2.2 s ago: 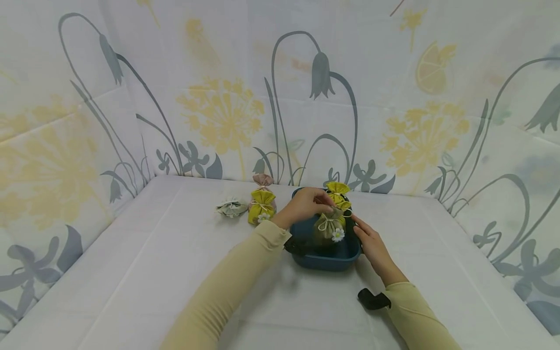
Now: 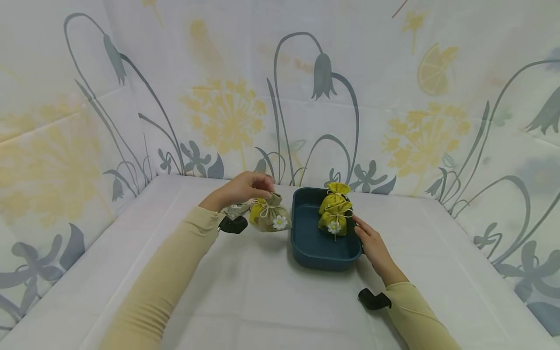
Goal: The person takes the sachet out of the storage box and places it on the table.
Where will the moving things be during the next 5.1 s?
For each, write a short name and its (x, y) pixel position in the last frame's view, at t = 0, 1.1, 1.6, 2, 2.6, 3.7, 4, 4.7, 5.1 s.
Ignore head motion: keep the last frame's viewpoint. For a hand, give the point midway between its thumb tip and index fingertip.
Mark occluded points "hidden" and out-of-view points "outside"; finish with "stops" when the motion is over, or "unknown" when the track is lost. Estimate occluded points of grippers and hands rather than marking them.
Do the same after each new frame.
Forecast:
beige sachet with white flower: (272, 216) (259, 225) stops
left hand: (274, 194) (264, 205) (265, 198) (272, 191) (290, 187) (322, 189) (330, 193) (343, 203) (343, 208)

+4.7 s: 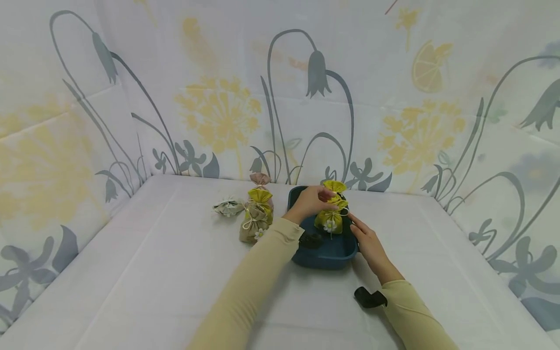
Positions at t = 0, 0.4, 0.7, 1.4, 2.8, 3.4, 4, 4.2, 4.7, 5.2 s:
yellow sachet with white flower: (330, 218) (330, 219) (330, 220) (327, 219) (305, 222) (280, 217) (254, 209) (245, 208) (228, 206) (226, 211)
left hand: (339, 202) (338, 206) (337, 205) (333, 203) (311, 200) (285, 195) (256, 187) (246, 186) (229, 186) (228, 191)

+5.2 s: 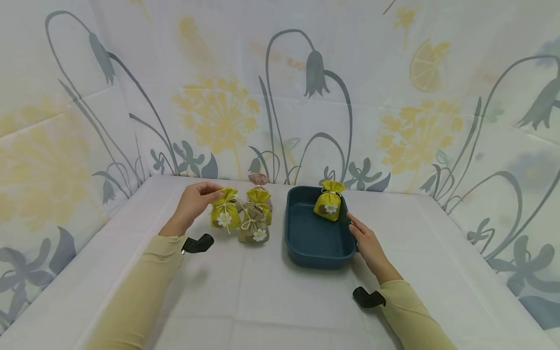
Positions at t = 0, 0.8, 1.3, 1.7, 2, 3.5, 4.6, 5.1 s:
left hand: (226, 192) (233, 192) (242, 182) (253, 179) (266, 178) (315, 181) (330, 182) (333, 185)

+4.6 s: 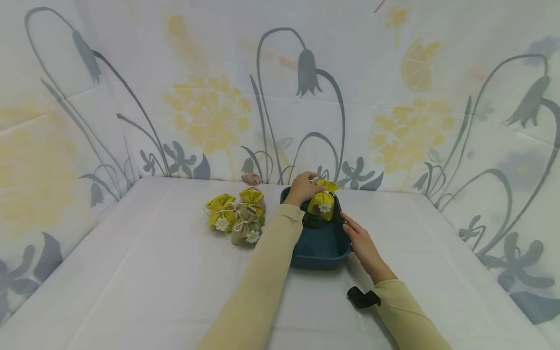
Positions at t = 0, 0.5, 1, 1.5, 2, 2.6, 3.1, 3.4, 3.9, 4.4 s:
yellow sachet with white flower: (322, 201) (322, 202) (321, 207) (318, 206) (321, 207) (318, 208) (300, 210) (280, 208) (251, 207) (226, 213)
left hand: (324, 182) (327, 184) (330, 191) (327, 190) (330, 190) (327, 189) (309, 188) (289, 186) (255, 185) (229, 193)

